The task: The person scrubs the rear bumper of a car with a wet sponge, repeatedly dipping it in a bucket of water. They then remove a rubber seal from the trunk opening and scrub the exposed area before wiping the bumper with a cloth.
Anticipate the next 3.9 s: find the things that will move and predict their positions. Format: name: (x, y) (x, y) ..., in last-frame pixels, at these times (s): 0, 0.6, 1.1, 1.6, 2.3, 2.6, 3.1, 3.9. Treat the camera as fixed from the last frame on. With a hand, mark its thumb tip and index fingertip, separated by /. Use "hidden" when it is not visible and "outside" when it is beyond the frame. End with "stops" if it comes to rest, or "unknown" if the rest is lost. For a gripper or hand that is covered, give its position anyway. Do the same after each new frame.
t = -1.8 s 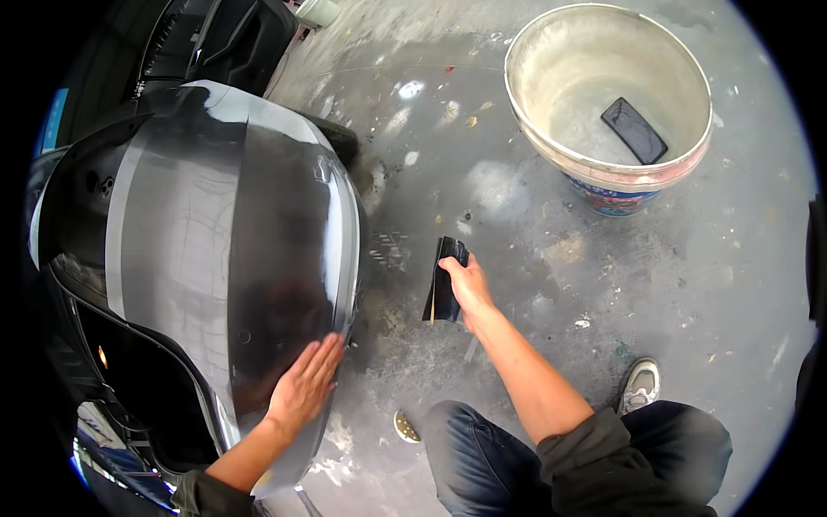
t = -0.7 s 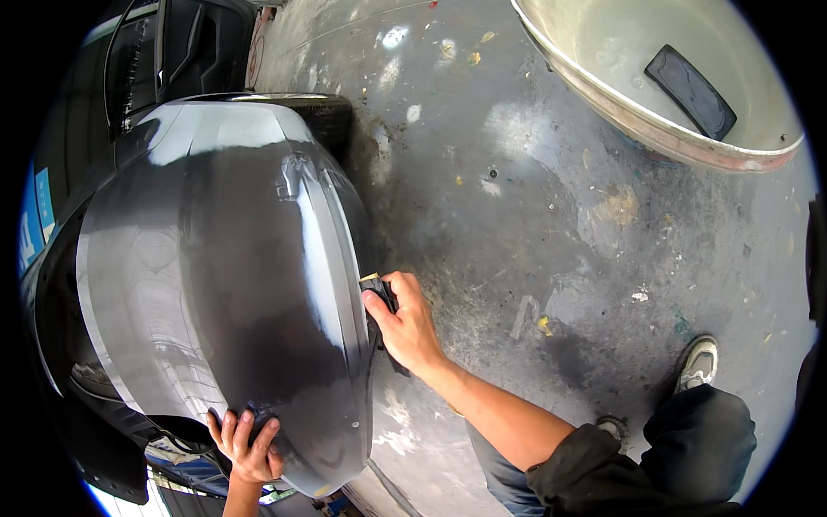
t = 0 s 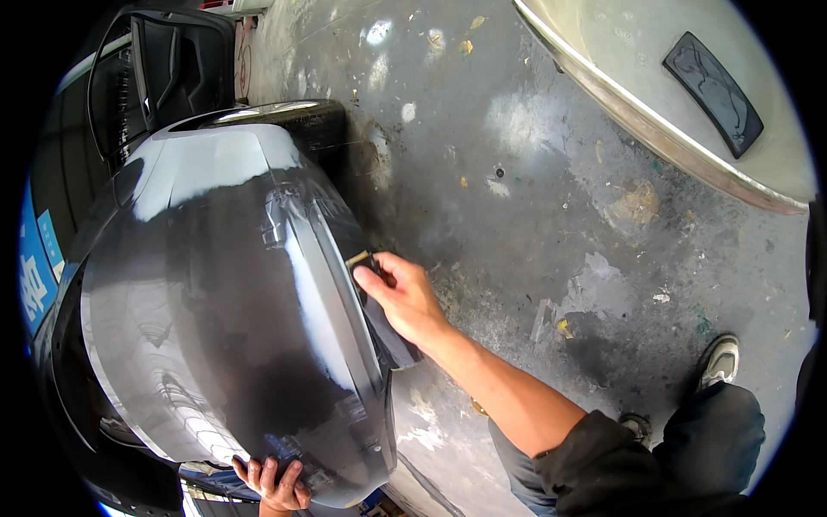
black sandpaper with yellow sanding block: (381, 314) (369, 332) (354, 293) (390, 388) (374, 334) (374, 342) (362, 299) (439, 420)
left hand: (293, 484)/(289, 461) (293, 488)/(288, 467) (292, 488)/(289, 466) (291, 485)/(288, 463) (294, 489)/(291, 467) (294, 489)/(292, 467) (294, 489)/(291, 468) (407, 444)/(407, 424)
right hand: (354, 276)/(354, 281) (347, 293)/(353, 286) (340, 270)/(345, 263) (374, 352)/(380, 347) (354, 303)/(360, 305) (352, 301)/(356, 304) (345, 281)/(352, 285) (394, 382)/(390, 385)

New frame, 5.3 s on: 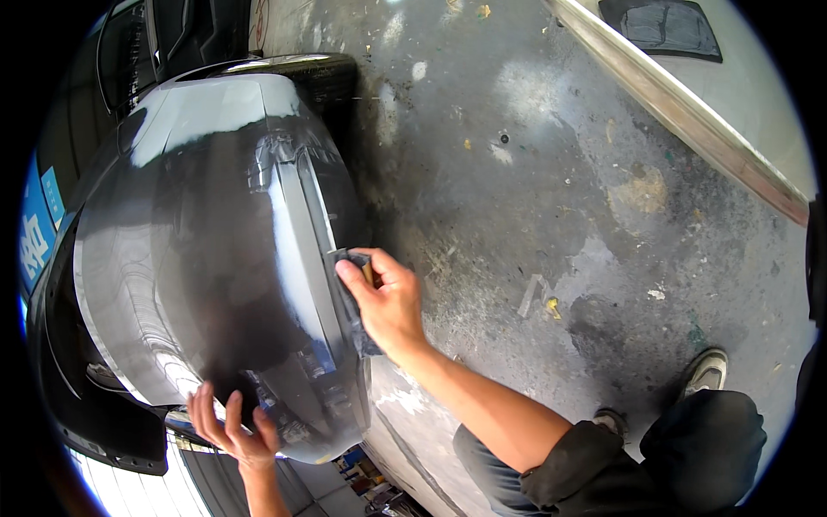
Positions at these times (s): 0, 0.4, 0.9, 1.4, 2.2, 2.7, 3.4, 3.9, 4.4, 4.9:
black sandpaper with yellow sanding block: (354, 297) (349, 264) (337, 228) (353, 283) (343, 262) (372, 303) (358, 305) (355, 289) (356, 296) (350, 272)
left hand: (247, 407)/(224, 387) (233, 417)/(206, 393) stops
right hand: (344, 264)/(349, 259) (328, 240)/(337, 241) (324, 223)/(333, 224) (332, 256)/(339, 259) (327, 250)/(337, 253) (348, 283)/(365, 279) (341, 284)/(343, 277) (335, 270)/(339, 267) (337, 276)/(341, 273) (333, 257)/(337, 256)

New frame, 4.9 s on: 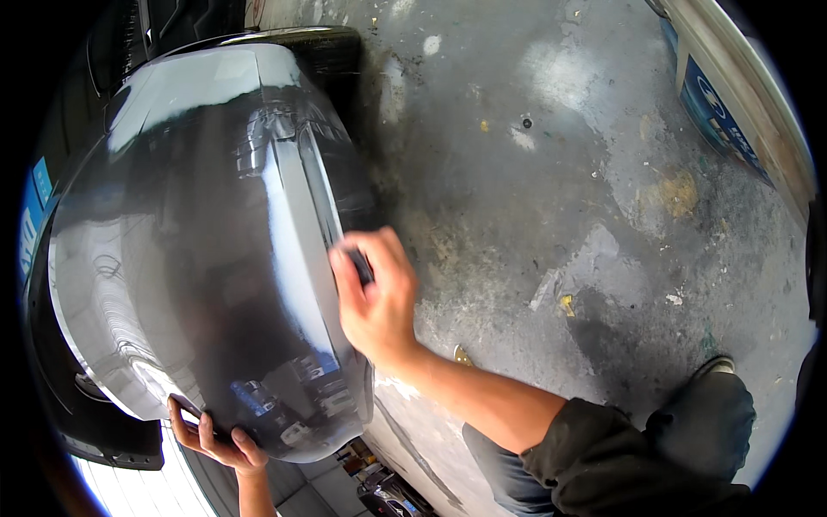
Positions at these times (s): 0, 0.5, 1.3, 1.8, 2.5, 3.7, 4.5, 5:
black sandpaper with yellow sanding block: (359, 269) (360, 298) (358, 270) (362, 307) (354, 260) (367, 277) (346, 169) (353, 196)
right hand: (338, 251)/(343, 250) (340, 247)/(339, 236) (345, 241)/(346, 226) (342, 277)/(340, 263) (333, 226)/(330, 218) (339, 251)/(347, 246) (317, 123)/(326, 126) (316, 145)/(326, 145)

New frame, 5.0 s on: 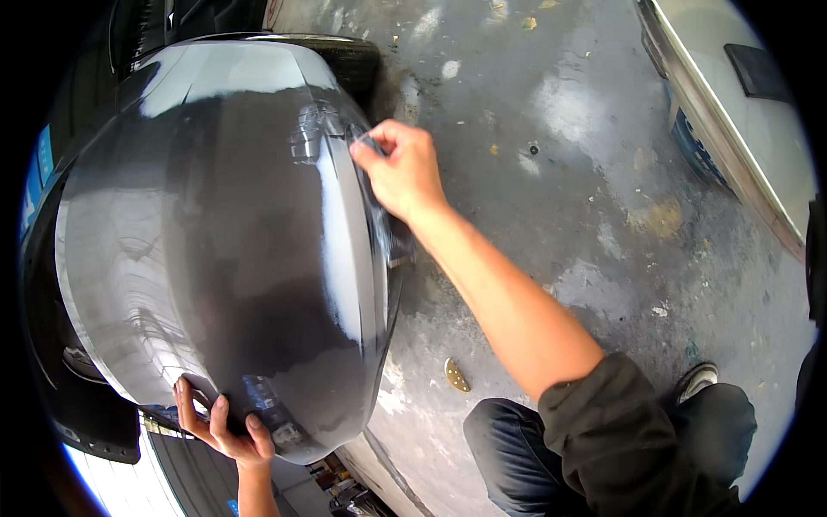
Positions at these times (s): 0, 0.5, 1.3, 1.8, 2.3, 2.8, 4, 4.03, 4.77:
black sandpaper with yellow sanding block: (382, 200) (396, 314) (418, 337) (424, 338) (407, 288) (404, 260) (381, 121) (380, 122) (389, 151)
left hand: (244, 418)/(215, 395) (239, 407)/(207, 383) (241, 399)/(209, 377) (242, 398)/(209, 375) (246, 402)/(212, 378) (245, 404)/(210, 380) (256, 418)/(222, 399) stops
right hand: (354, 150)/(362, 151) (379, 295)/(387, 298) (422, 291)/(409, 288) (412, 300)/(412, 302) (391, 268)/(400, 270) (387, 244)/(398, 249) (366, 128)/(379, 129) (367, 130)/(379, 131) (364, 150)/(383, 154)

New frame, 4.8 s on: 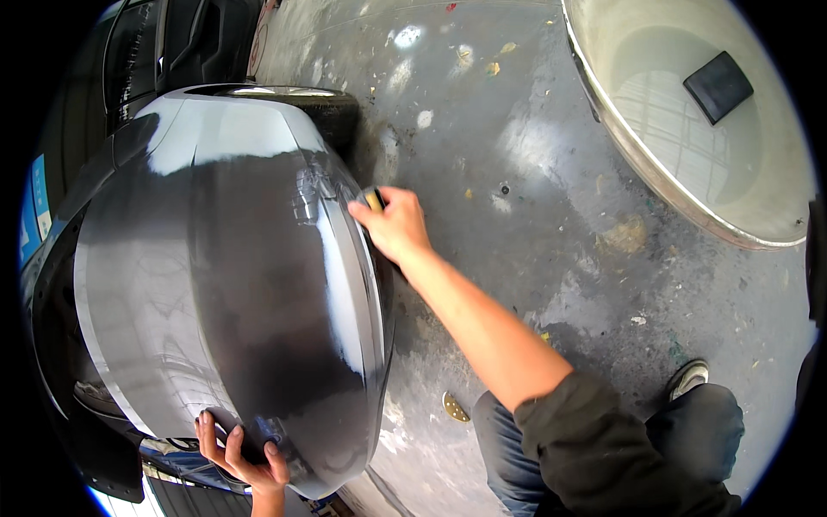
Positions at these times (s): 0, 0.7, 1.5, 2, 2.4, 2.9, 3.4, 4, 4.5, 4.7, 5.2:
black sandpaper with yellow sanding block: (375, 207) (382, 222) (366, 215) (388, 232) (391, 255) (380, 241) (355, 203) (376, 235) (361, 201) (378, 239) (374, 233)
right hand: (353, 207)/(369, 209) (366, 228)/(351, 200) (379, 235)/(347, 199) (362, 240)/(352, 214) (375, 263)/(358, 231) (372, 218)/(377, 215) (343, 202)/(356, 206) (359, 226)/(370, 226) (349, 203)/(364, 190) (363, 232)/(374, 225) (351, 210)/(362, 220)

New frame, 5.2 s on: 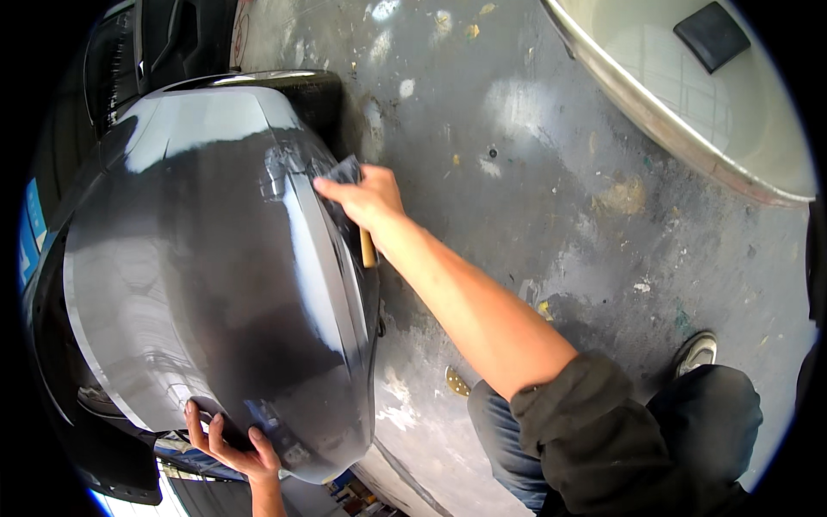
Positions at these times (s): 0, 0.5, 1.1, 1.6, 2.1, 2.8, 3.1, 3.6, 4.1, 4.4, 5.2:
black sandpaper with yellow sanding block: (350, 207) (338, 198) (368, 269) (381, 372) (389, 359) (383, 356) (372, 332) (379, 363) (418, 380) (428, 295) (331, 372)
right hand: (323, 186)/(337, 194) (313, 176)/(330, 180) (345, 259)/(353, 265) (364, 346)/(366, 344) (370, 346)/(374, 344) (363, 342)/(364, 346) (350, 336)/(354, 329) (351, 359)/(360, 344) (404, 366)/(408, 363) (405, 316)/(405, 297) (353, 385)/(342, 350)

